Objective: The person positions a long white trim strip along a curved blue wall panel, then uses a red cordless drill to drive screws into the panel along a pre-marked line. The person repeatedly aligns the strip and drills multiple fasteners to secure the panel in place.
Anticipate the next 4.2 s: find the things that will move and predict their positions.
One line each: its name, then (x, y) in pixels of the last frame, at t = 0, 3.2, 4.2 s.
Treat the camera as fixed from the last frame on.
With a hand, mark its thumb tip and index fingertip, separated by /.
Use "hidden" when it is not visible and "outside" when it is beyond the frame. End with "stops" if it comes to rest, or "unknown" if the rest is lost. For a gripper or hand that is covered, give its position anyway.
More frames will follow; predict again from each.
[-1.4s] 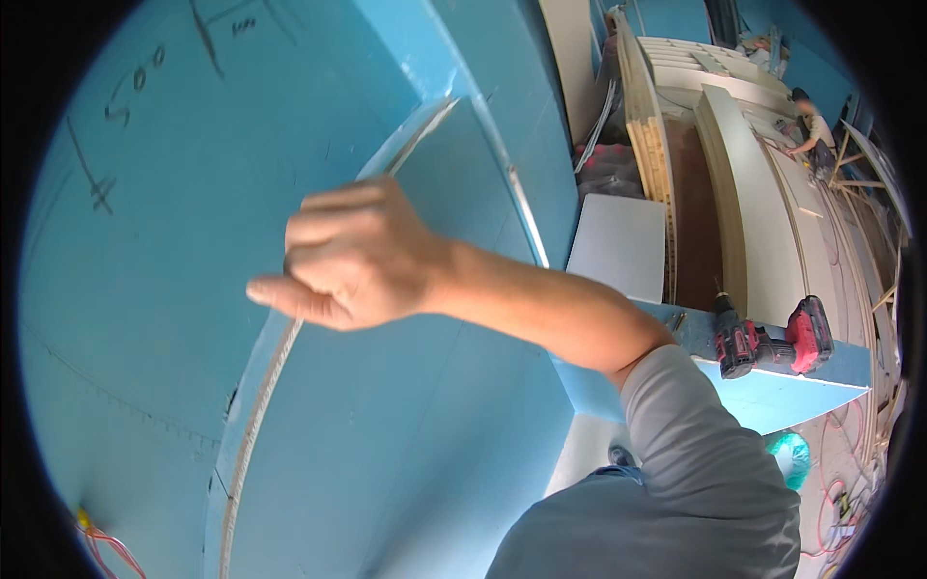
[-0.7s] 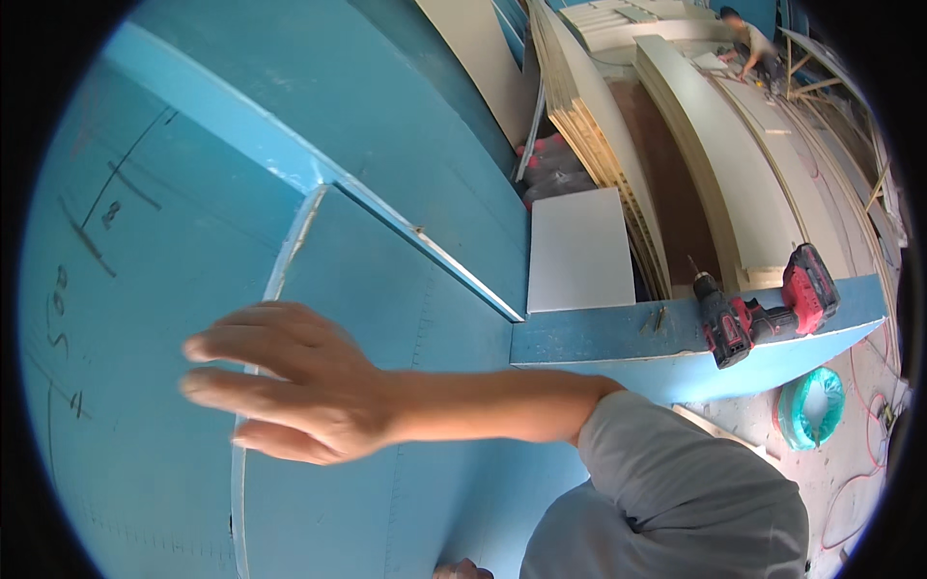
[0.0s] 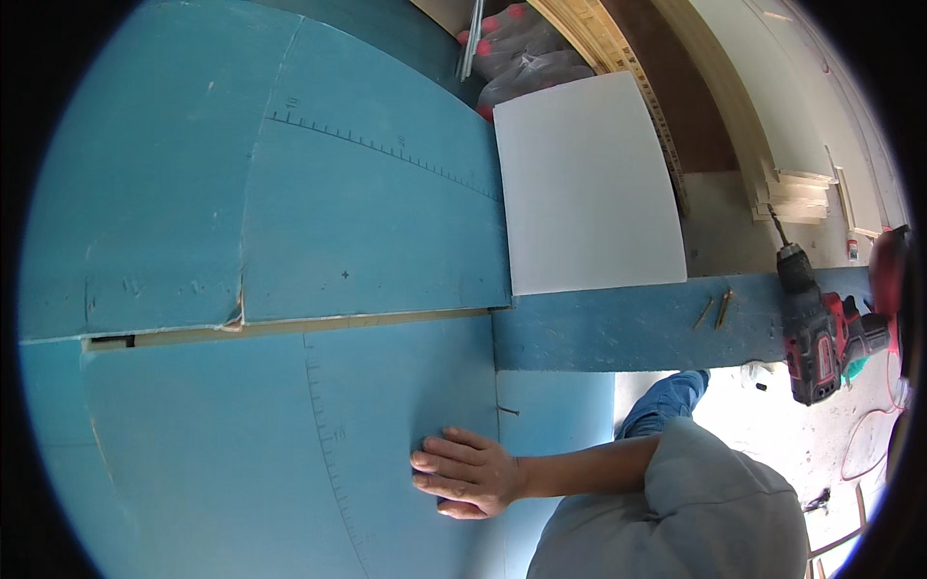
large blue drywall panel: (297, 470) outside outside

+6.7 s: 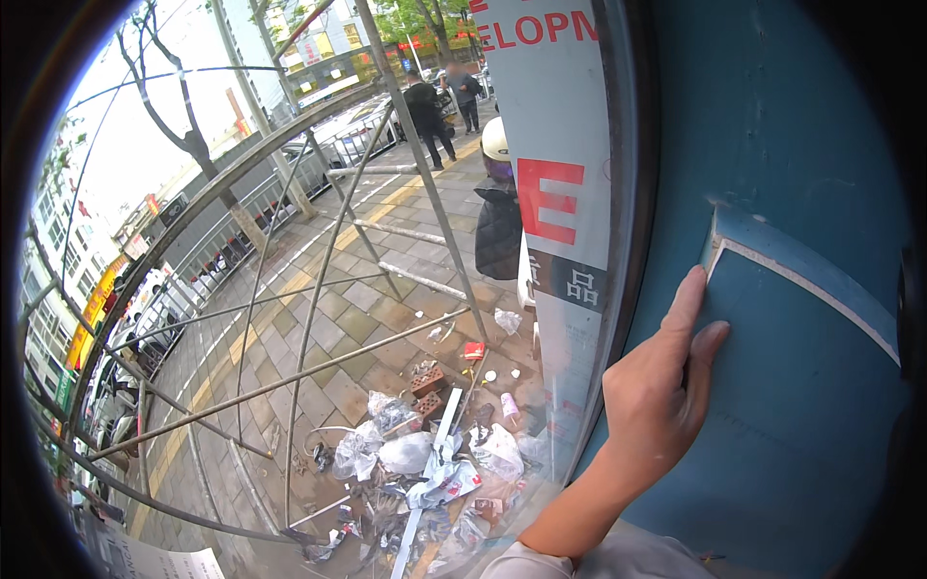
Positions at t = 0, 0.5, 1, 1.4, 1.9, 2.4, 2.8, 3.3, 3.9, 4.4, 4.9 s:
large blue drywall panel: (775, 441) (762, 411) (774, 392) (862, 447) hidden hidden hidden hidden hidden hidden hidden
left hand: (709, 330)/(683, 267) (622, 439)/(608, 417) (611, 443)/(606, 436) (746, 514)/(748, 513) (782, 487)/(772, 504) unknown

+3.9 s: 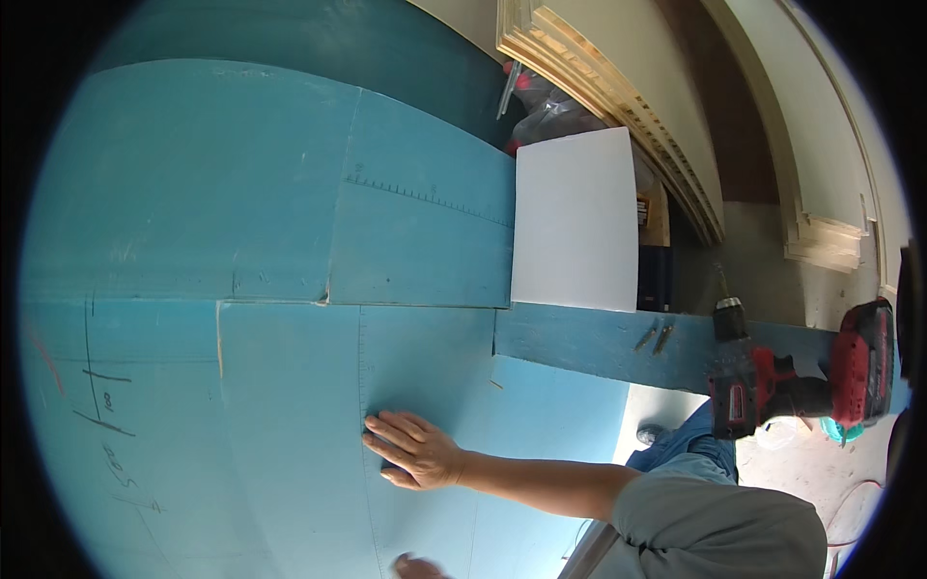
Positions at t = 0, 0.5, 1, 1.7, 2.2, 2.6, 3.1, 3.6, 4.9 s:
red and black cordless drill: (788, 391) (788, 391) (788, 391) (788, 391) (788, 391) (788, 391) (788, 391) (776, 354) (507, 507)
small bunch of black screws: hidden hidden hidden hidden hidden (317, 488) (319, 463) (330, 454) (324, 472)
left hand: (409, 561)/(413, 555) (561, 539)/(570, 529) (383, 537)/(389, 534) (389, 502)/(389, 495) (357, 399)/(374, 390) (308, 453)/(340, 446) (313, 457)/(345, 450) (326, 437)/(363, 436) (306, 460)/(332, 451)
right hand: (383, 469)/(363, 436) (382, 471)/(363, 440) (384, 469)/(365, 439) (398, 433)/(382, 392) (386, 419)/(377, 383) (530, 515)/(523, 504) (605, 500)/(597, 486) (769, 384)/(766, 318) (520, 500)/(506, 480)

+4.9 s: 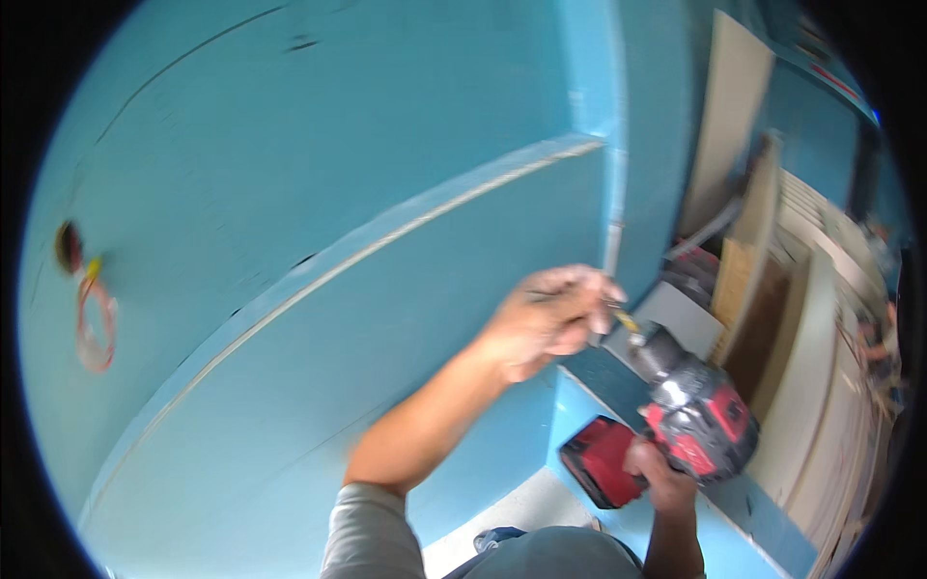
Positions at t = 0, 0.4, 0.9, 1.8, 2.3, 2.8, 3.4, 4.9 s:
red and black cordless drill: (674, 430) (675, 429) (710, 442) (747, 491) (742, 492) (659, 502) stops
small bunch of black screws: (550, 297) (582, 293) (539, 269) (559, 280) (562, 271) (569, 253) hidden hidden
left hand: (597, 275)/(612, 295) (615, 271)/(625, 300) (573, 250)/(583, 270) (571, 260)/(582, 277) (582, 255)/(589, 279) (593, 235)/(612, 263) (292, 460)/(311, 463) (147, 538)/(156, 543)
right hand: (636, 449)/(641, 427) (646, 439)/(653, 403) (678, 468)/(699, 431) (746, 506)/(759, 467) (727, 506)/(752, 468) (652, 467)/(670, 431) (468, 391)/(492, 390) (169, 480)/(172, 476)

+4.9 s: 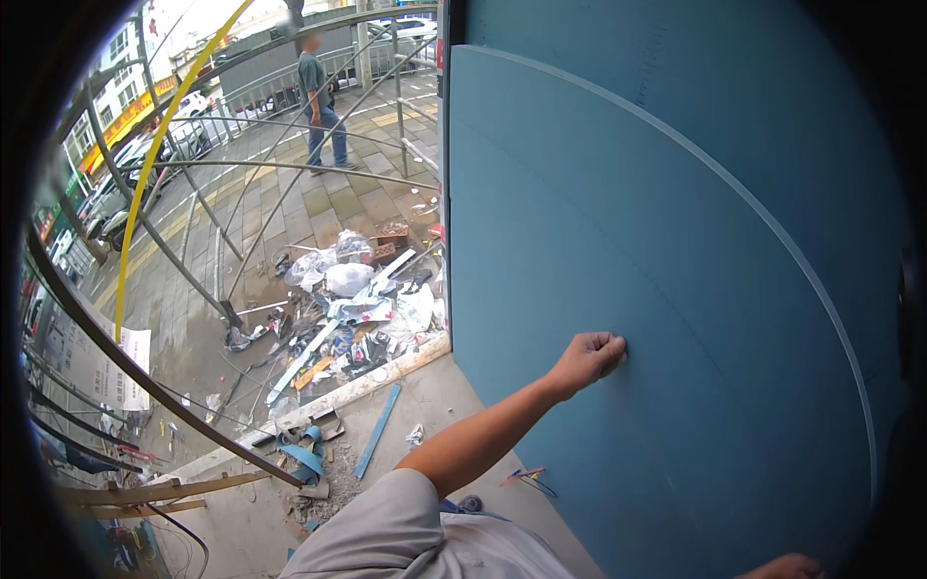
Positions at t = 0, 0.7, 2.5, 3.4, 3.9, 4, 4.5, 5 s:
large blue drywall panel: (666, 333) (606, 246) (623, 374) (755, 446) (760, 454) stops
left hand: (624, 338)/(620, 360) (455, 208)/(455, 206) (463, 217)/(465, 213) (713, 398)/(695, 402) (738, 391)/(731, 398) (762, 437)/(757, 435) (829, 515)/(828, 502) (828, 487)/(823, 474)
right hand: (820, 548)/(823, 561) (806, 475)/(825, 497) (790, 550)/(805, 564) (774, 439)/(813, 423) unknown

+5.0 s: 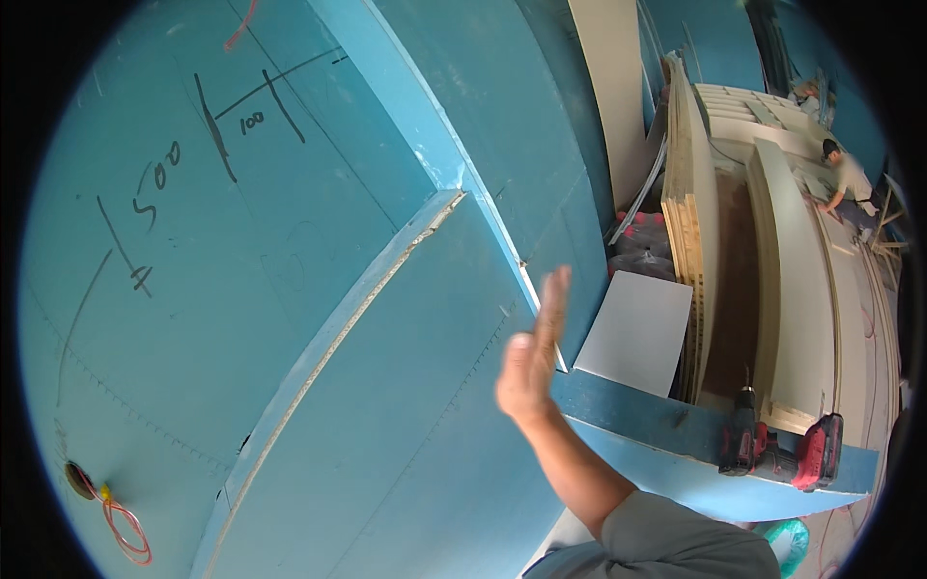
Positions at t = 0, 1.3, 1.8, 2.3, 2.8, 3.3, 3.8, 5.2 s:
red and black cordless drill: (776, 453) (776, 453) (766, 455) (800, 440) (621, 467) (609, 464) (630, 351) (618, 284)
small bunch of black screws: hidden (475, 415) (491, 411) (484, 400) (468, 407) (466, 406) (455, 383) (461, 392)
single black screw: hidden hidden hidden (498, 366) (481, 380) (482, 374) (492, 237) (471, 215)
left hand: outside (486, 384)/(508, 377) (501, 369)/(516, 384) (499, 368)/(516, 372) (455, 359)/(490, 370) (461, 356)/(491, 369) (456, 340)/(481, 332) (457, 348)/(493, 352)
right hand: (438, 375)/(456, 317) (436, 400)/(441, 339) (777, 472)/(781, 424) (783, 474)/(780, 446) (601, 505)/(587, 503) (582, 496)/(570, 472) (608, 380)/(595, 344) (599, 316)/(592, 296)

